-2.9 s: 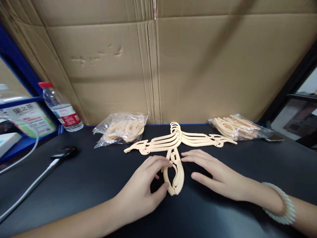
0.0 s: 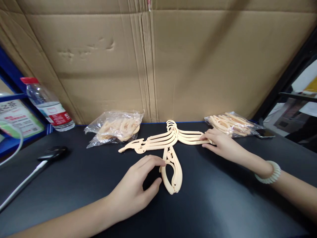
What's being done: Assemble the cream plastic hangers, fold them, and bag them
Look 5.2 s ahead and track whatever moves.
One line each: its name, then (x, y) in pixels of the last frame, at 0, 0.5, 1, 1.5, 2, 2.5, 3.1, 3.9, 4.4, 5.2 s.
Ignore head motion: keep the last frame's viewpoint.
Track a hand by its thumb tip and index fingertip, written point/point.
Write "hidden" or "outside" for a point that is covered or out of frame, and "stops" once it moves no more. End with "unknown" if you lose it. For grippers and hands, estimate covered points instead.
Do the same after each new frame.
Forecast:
cream folding plastic hanger: (176, 139) (175, 133) (180, 125) (174, 131) (173, 132) (172, 131) (173, 139) (171, 179) (177, 183) (180, 182)
left hand: (158, 178)/(167, 167) (155, 170)/(163, 163) (147, 151)/(140, 138) (152, 153)/(155, 146) (151, 151)/(154, 151) (151, 149)/(154, 150) (151, 151)/(152, 150) (164, 163)/(160, 156) (168, 174)/(168, 157) (167, 172)/(168, 156)
right hand: (203, 144)/(201, 143) (204, 137)/(204, 138) (209, 133)/(208, 132) (204, 141)/(198, 140) (208, 137)/(207, 138) (209, 137)/(204, 137) (203, 140)/(197, 136) (195, 187)/(178, 174) (199, 208)/(176, 179) (199, 192)/(179, 179)

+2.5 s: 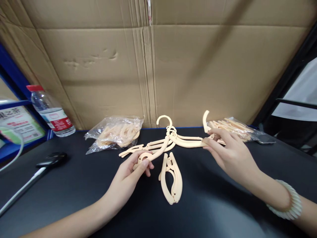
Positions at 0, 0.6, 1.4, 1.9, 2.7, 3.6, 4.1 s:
cream folding plastic hanger: (171, 179) (171, 179) (171, 179) (171, 179) (171, 179) (169, 176) (167, 171)
cream folding plastic hanger: (171, 138) (172, 146) (171, 188) (176, 193) (180, 192) (187, 168) (186, 168)
left hand: (151, 157)/(154, 157) (151, 158)/(151, 157) (164, 171)/(159, 163) (168, 183)/(168, 164) (167, 180)/(168, 163) (163, 203)/(177, 190) (162, 202)/(175, 183)
right hand: (208, 144)/(203, 144) (203, 147)/(197, 142) (195, 197)/(177, 183) (199, 220)/(175, 188) (199, 203)/(178, 188) (196, 184)/(186, 174) (197, 189)/(184, 181)

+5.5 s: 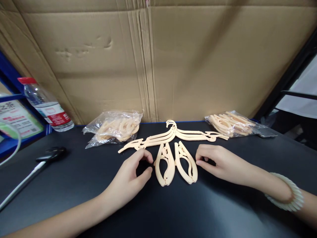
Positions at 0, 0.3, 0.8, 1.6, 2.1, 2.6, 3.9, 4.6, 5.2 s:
left hand: (149, 166)/(152, 164) (149, 168)/(153, 163) (150, 167)/(154, 163) (154, 172)/(160, 162) (147, 170)/(157, 158) (148, 164)/(153, 157) (144, 152)/(139, 139) (149, 156)/(150, 144) (151, 155)/(151, 146)
right hand: (199, 161)/(200, 167) (198, 161)/(198, 168) (197, 161)/(196, 167) (197, 163)/(195, 166) (200, 152)/(196, 150) (203, 141)/(200, 140) (205, 140)/(200, 138) (206, 141)/(199, 139) (207, 137)/(207, 136)

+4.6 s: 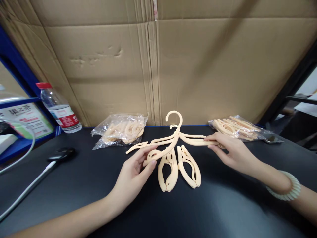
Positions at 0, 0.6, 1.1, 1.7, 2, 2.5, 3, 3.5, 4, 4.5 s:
cream folding plastic hanger: (177, 136) (177, 137) (176, 138) (180, 163) (182, 177) (180, 177) (182, 180) (180, 176) (195, 164) (208, 164)
left hand: (156, 159)/(156, 147) (157, 158)/(157, 149) (158, 157)/(158, 150) (156, 157)/(148, 140) (167, 167)/(162, 154) (169, 169)/(164, 159) (172, 176)/(172, 169) (171, 173)/(170, 168) (167, 170)/(169, 163) (162, 165)/(164, 162)
right hand: (211, 145)/(204, 143) (212, 141)/(212, 140) (211, 142)/(207, 136) (210, 145)/(204, 141) (201, 155)/(207, 150) (200, 199)/(180, 176) (199, 207)/(180, 181) (200, 203)/(192, 193) (207, 166)/(197, 166) (206, 160)/(215, 164)

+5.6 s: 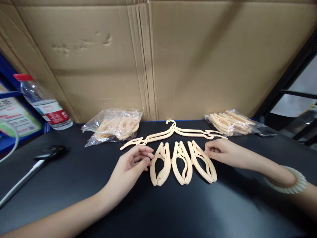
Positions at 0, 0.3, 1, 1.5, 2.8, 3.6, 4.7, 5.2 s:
cream folding plastic hanger: (173, 131) (173, 131) (173, 131) (173, 131) (174, 125) (171, 130) (169, 132) (175, 152)
left hand: (151, 158)/(152, 153) (152, 158)/(153, 153) (153, 159)/(154, 158) (154, 159)/(154, 159) (153, 160)/(154, 158) (149, 151)/(143, 136) (150, 151)/(150, 143) (148, 149)/(144, 138)
right hand: (204, 153)/(213, 159) (207, 154)/(215, 159) (205, 153)/(213, 159) (210, 136)/(207, 134) (207, 134)/(208, 134) (210, 132)/(211, 133) (207, 140)/(199, 131) (205, 138)/(200, 136)

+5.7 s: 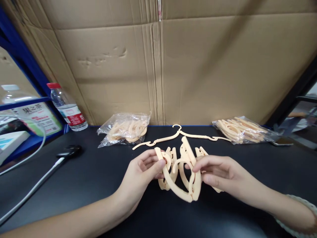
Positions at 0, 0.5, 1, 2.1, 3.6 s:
cream folding plastic hanger: (168, 169) (168, 169) (168, 169) (168, 169) (165, 157)
cream folding plastic hanger: (187, 169) (187, 169) (187, 169) (187, 169) (184, 158)
cream folding plastic hanger: (183, 173) (184, 175) (184, 177) (224, 160) (213, 151)
left hand: (168, 159)/(167, 156) (173, 169)/(172, 155) (174, 170)/(172, 160) (162, 157)/(162, 155) (169, 194)/(186, 180)
right hand: (202, 178)/(195, 173) (203, 191)/(185, 169) (208, 200)/(191, 183) (219, 153)/(235, 157) (218, 135)/(212, 130)

